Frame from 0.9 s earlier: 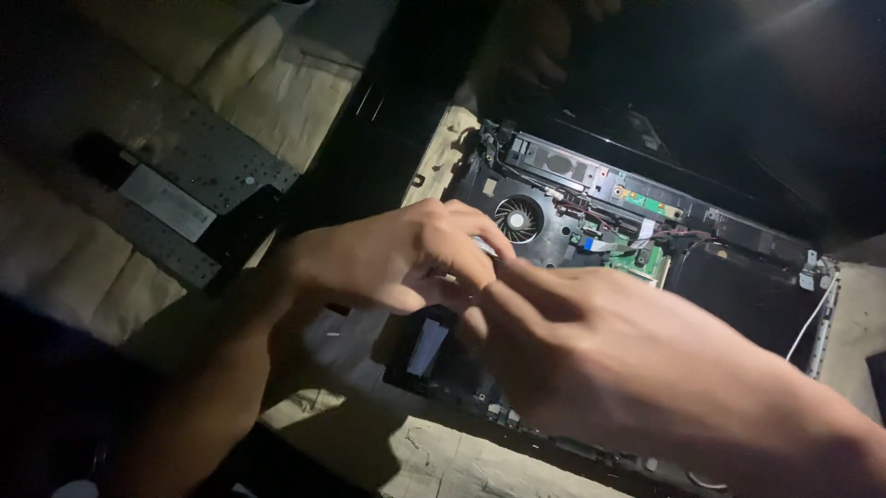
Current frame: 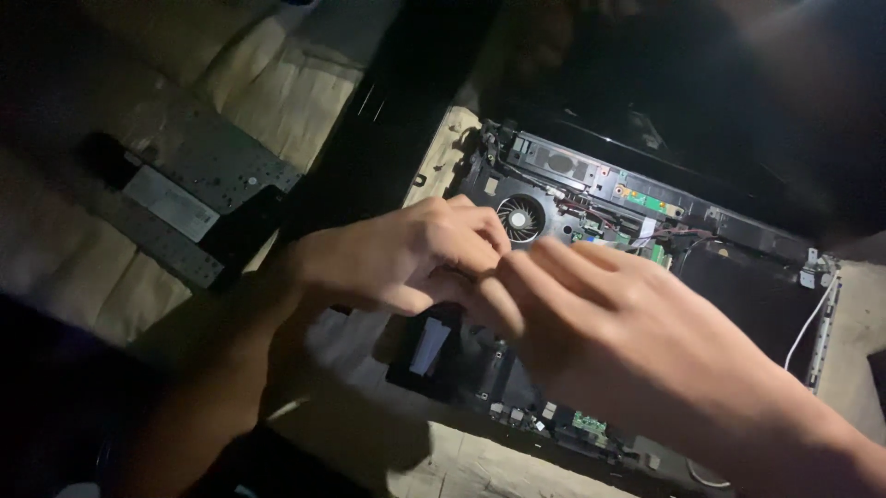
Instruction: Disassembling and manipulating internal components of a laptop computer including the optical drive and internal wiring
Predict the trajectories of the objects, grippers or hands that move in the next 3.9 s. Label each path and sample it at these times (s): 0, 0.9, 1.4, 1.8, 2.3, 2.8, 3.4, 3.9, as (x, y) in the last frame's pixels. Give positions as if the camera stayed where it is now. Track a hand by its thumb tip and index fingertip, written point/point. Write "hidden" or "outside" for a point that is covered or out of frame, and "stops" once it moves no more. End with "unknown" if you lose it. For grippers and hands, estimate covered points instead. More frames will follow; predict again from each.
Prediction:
left hand: (479, 308)/(489, 308) (473, 313)/(478, 311) (472, 298)/(469, 319) (466, 304)/(475, 308) (484, 323)/(474, 302) (461, 301)/(466, 327) (446, 298)/(472, 332) (476, 276)/(466, 258)
right hand: (525, 285)/(499, 285) (511, 291)/(499, 303) (494, 324)/(500, 321) (481, 299)/(501, 285) (487, 303)/(511, 328) (500, 294)/(485, 285) (508, 301)/(497, 310) (635, 328)/(675, 271)

